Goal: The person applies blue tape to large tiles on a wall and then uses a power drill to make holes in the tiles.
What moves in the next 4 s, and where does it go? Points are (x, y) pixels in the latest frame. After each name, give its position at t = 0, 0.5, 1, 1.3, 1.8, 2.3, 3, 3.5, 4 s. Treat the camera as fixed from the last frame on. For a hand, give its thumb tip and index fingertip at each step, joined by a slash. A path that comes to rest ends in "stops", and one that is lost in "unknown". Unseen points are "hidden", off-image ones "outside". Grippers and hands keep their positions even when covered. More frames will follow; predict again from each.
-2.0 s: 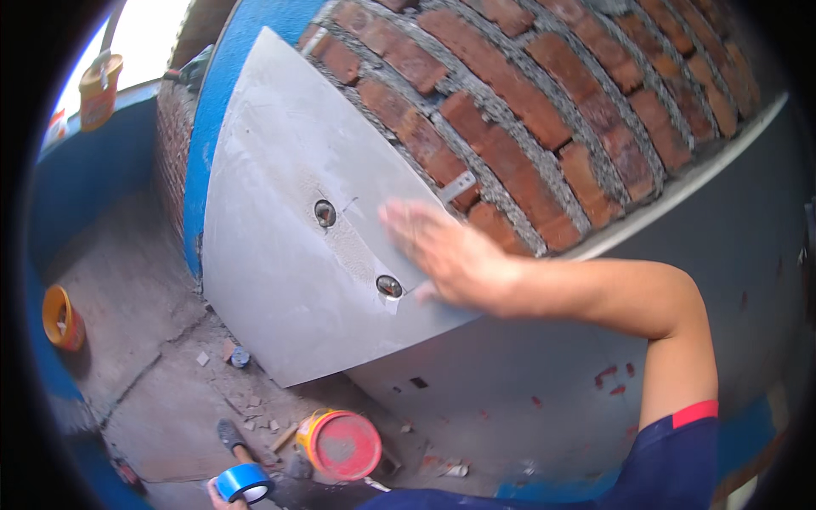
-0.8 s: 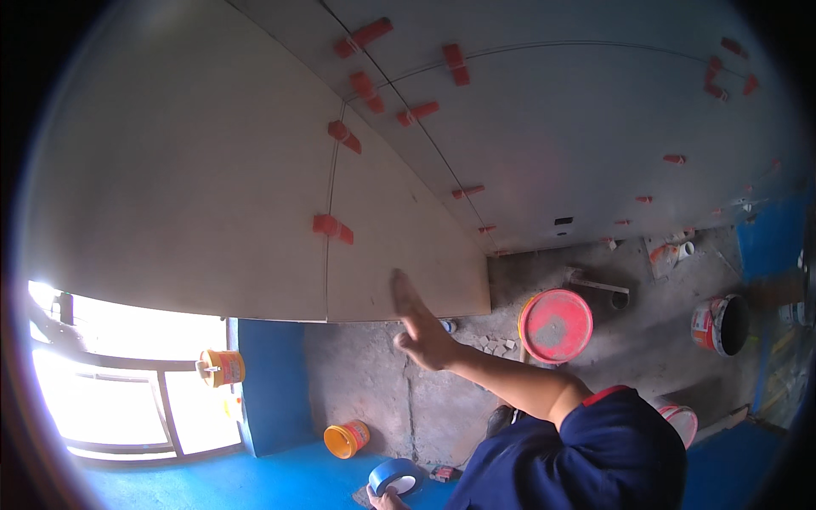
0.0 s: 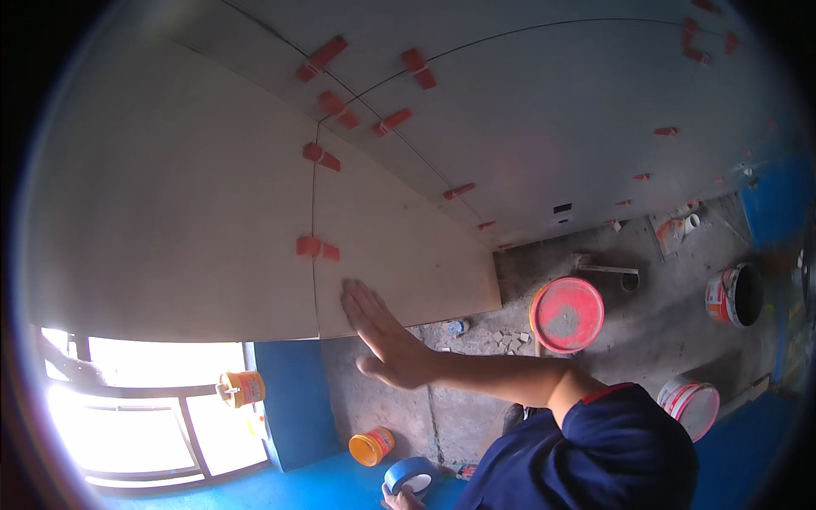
roll of blue tape: (411, 477) (412, 469) (438, 401) (457, 399) (501, 403) (494, 403) (512, 422) (528, 398) (528, 401)
left hand: (404, 486)/(389, 477) (406, 477)/(391, 467) (434, 412)/(420, 400) (457, 421)/(432, 394) (497, 423)/(476, 391) (493, 447)/(466, 413) (491, 435)/(481, 424) (518, 401)/(514, 403) (516, 402)/(505, 400)
right hand: (357, 360)/(347, 296) (412, 224)/(417, 201) (472, 419)/(458, 380) (489, 417)/(476, 391) (512, 426)/(504, 396) (509, 413)/(496, 376) (533, 410)/(495, 397) (545, 406)/(518, 389) (542, 414)/(514, 386)

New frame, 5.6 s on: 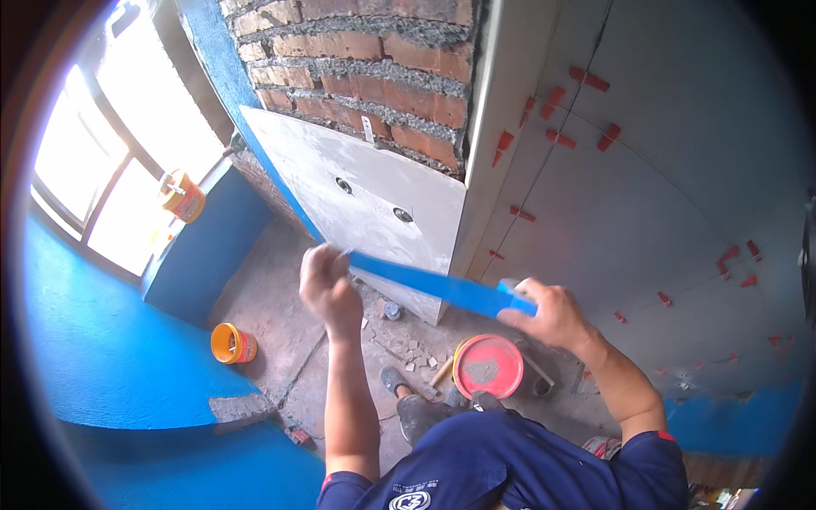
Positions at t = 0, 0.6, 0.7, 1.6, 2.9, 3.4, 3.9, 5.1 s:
roll of blue tape: (518, 298) (512, 222) (510, 218) (507, 203) (504, 204) (503, 206) (513, 192) (519, 177)
left hand: (347, 249)/(346, 247) (349, 177)/(348, 177) (351, 174)/(351, 176) (347, 177)/(333, 179) (492, 255)/(411, 205) (481, 292)/(451, 240) (457, 275)/(453, 234) (456, 249)/(468, 200)
right hand: (501, 312)/(519, 288) (486, 241)/(512, 222) (487, 236)/(511, 217) (491, 231)/(509, 206) (485, 233)/(502, 205) (495, 244)/(508, 215) (502, 226)/(515, 201) (504, 208)/(513, 184)

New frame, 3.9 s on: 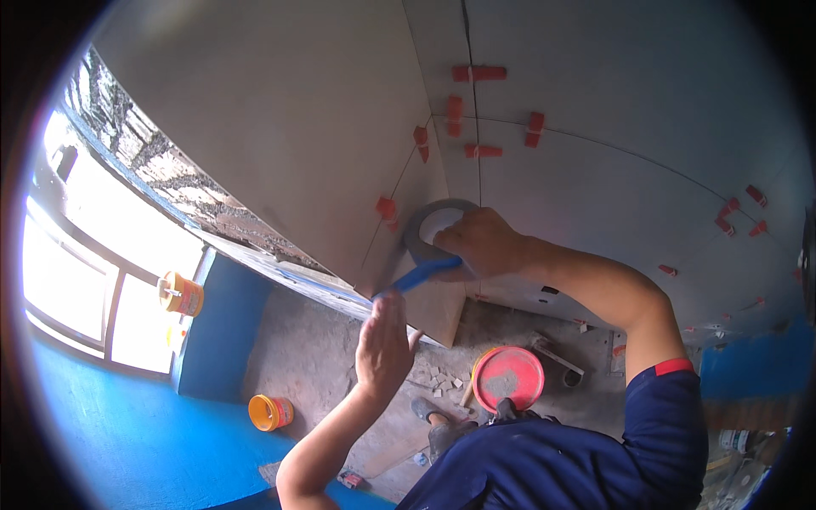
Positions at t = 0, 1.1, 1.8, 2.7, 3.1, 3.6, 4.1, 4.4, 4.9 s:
roll of blue tape: (441, 236) (447, 216) (477, 189) (459, 174) (587, 315) (585, 446) (524, 373) (504, 374) (505, 380)
left hand: (417, 330)/(395, 297) (411, 304)/(400, 257) (392, 222)/(413, 200) (412, 201)/(404, 186) (445, 213)/(447, 211) (414, 338)/(406, 339) (413, 323)/(393, 318) (399, 322)/(390, 323) (376, 308)/(348, 295)
right hand: (439, 277)/(447, 245) (439, 254)/(443, 224) (443, 208)/(455, 181) (443, 184)/(445, 172) (571, 289)/(577, 281) (582, 437)/(582, 437) (524, 371)/(527, 367) (502, 376)/(504, 372) (496, 388)/(496, 386)

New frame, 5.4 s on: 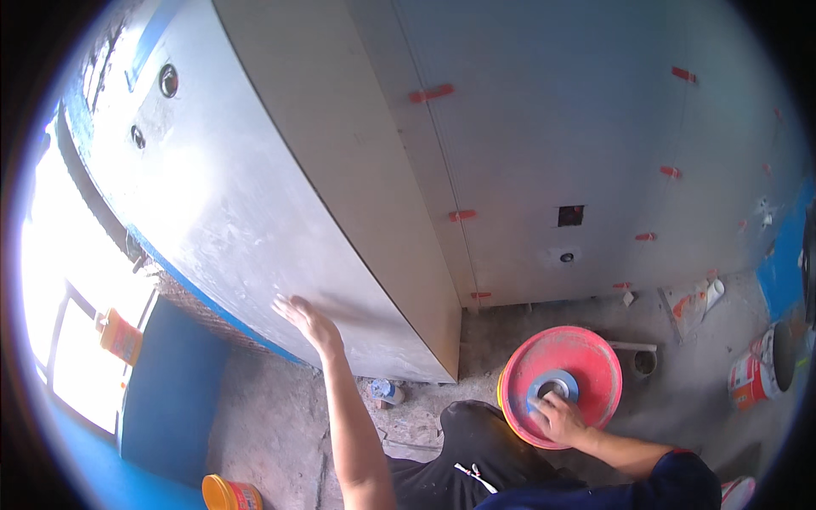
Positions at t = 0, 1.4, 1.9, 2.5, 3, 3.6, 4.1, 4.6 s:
roll of blue tape: (553, 394) (548, 395) (548, 395) (548, 395) (548, 395) (548, 395) (547, 398) (517, 409)
right hand: (531, 418)/(529, 403) (383, 248)/(398, 231) (477, 332)/(466, 344) (489, 405)/(483, 406) (367, 440)/(369, 424) (348, 344)/(354, 341) (553, 405)/(551, 380) (539, 435)/(538, 415)

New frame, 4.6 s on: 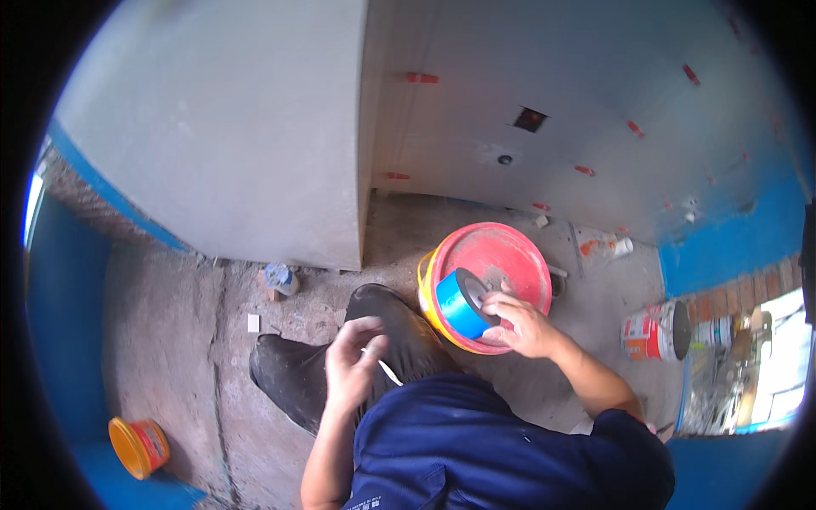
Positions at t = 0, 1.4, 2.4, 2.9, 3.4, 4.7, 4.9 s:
roll of blue tape: (467, 303) (379, 278) (430, 74) (423, 72) (426, 75) (421, 63) (436, 65)
left hand: (381, 341)/(376, 323) (337, 264)/(327, 266) (209, 129)/(204, 133) (223, 124)/(221, 127) (228, 117)/(228, 124) (376, 156)/(279, 98) (320, 131)/(224, 98)
right hand: (487, 336)/(487, 314) (398, 325)/(399, 277) (376, 115)/(415, 86) (374, 108)/(421, 87) (379, 107)/(424, 83) (379, 103)/(424, 81) (394, 131)/(429, 83)

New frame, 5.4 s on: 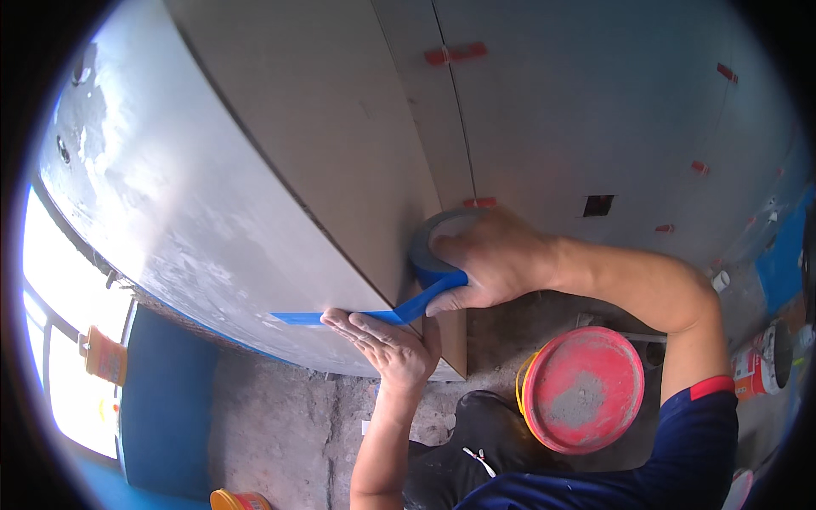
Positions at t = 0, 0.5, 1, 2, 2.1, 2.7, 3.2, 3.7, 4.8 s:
roll of blue tape: (449, 249) (441, 243) (440, 250) (459, 212) (457, 200) (458, 167) (438, 184) (430, 171) (430, 171)
right hand: (443, 311)/(458, 260) (429, 299)/(446, 250) (444, 303)/(439, 258) (467, 245)/(457, 201) (465, 240)/(457, 196) (444, 198)/(447, 165) (425, 184)/(430, 175) (426, 169)/(418, 161) (427, 184)/(439, 177)

